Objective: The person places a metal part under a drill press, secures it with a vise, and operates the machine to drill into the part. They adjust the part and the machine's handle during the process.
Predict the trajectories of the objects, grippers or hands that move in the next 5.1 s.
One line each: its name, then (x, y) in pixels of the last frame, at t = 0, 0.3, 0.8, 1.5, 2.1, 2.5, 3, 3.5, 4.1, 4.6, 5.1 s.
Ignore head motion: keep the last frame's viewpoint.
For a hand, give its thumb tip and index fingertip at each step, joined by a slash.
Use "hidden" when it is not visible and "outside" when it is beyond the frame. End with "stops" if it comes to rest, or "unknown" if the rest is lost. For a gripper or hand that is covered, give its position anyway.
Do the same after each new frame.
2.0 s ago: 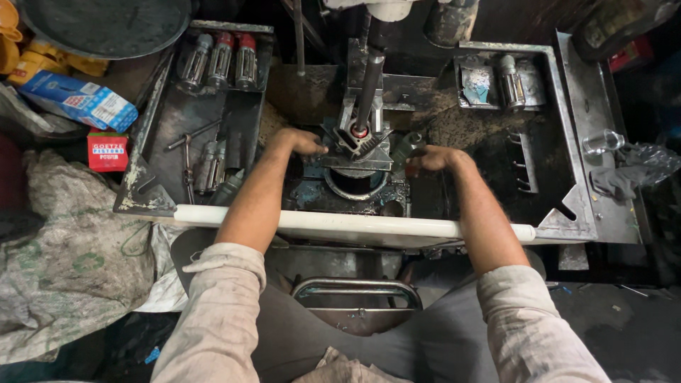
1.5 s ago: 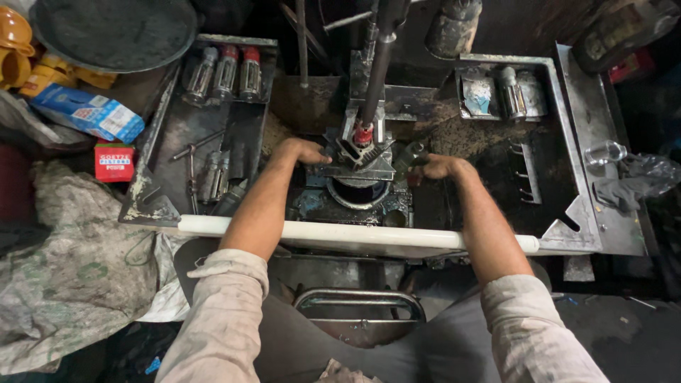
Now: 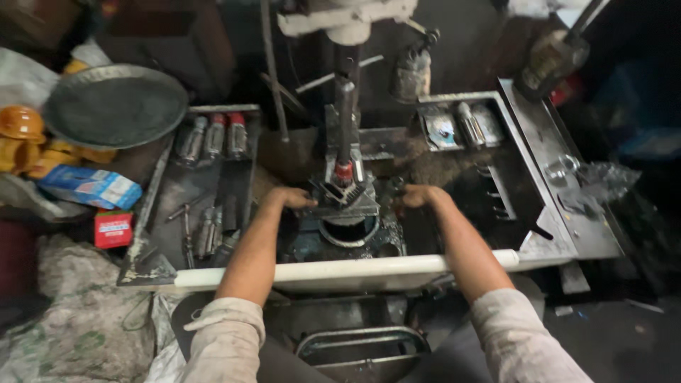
left hand: (331, 207)/(322, 207) (335, 199)/(329, 202) (335, 184)/(331, 177) (332, 190)/(328, 186) (332, 192)/(329, 185) stops
right hand: (386, 210)/(384, 214) (376, 198)/(374, 194) (380, 186)/(373, 181) (381, 193)/(374, 191) (381, 192)/(375, 191) (383, 193)/(377, 192) stops

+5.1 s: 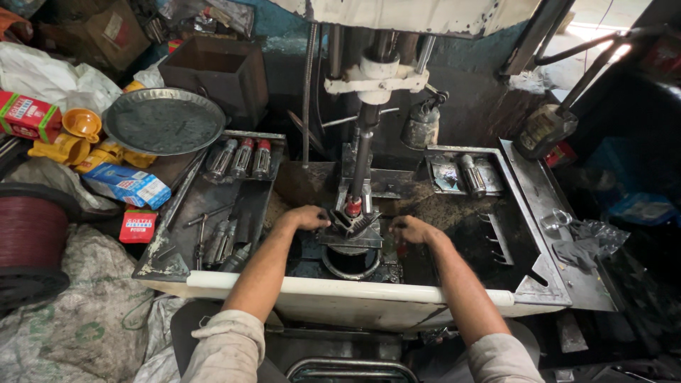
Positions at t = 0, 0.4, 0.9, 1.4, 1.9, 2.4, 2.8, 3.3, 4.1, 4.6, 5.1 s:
left hand: (340, 226)/(336, 219) (340, 227)/(335, 220) (341, 224)/(337, 216) (340, 222)/(337, 216) (337, 237)/(330, 238) stops
right hand: (391, 231)/(383, 229) (390, 230)/(383, 227) (389, 230)/(383, 227) (391, 228)/(382, 227) (391, 216)/(385, 214) (389, 220)/(385, 218) stops

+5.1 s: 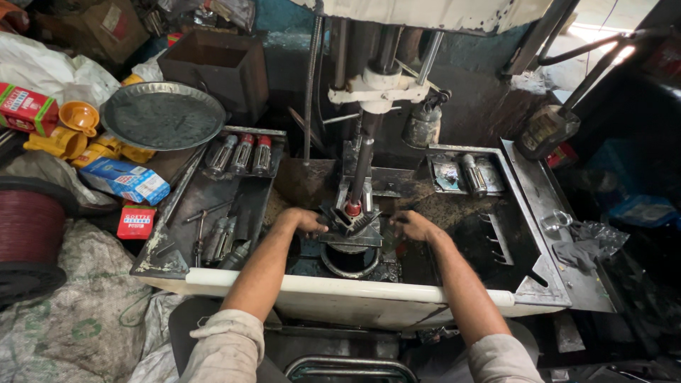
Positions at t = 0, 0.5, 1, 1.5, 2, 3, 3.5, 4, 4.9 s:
left hand: (337, 232)/(329, 237) (344, 195)/(344, 187) (350, 157)/(349, 153) (337, 151)/(362, 149) (341, 156)/(364, 158) (338, 158)/(359, 163) (339, 157)/(361, 163) (337, 160)/(358, 166) (327, 167)/(337, 167)
right hand: (389, 222)/(384, 222) (387, 221)/(382, 220) (384, 211)/(392, 193) (404, 157)/(372, 166) (392, 168)/(366, 165) (382, 172)/(363, 169) (383, 173)/(364, 170) (379, 177)/(363, 173) (395, 178)/(401, 161)

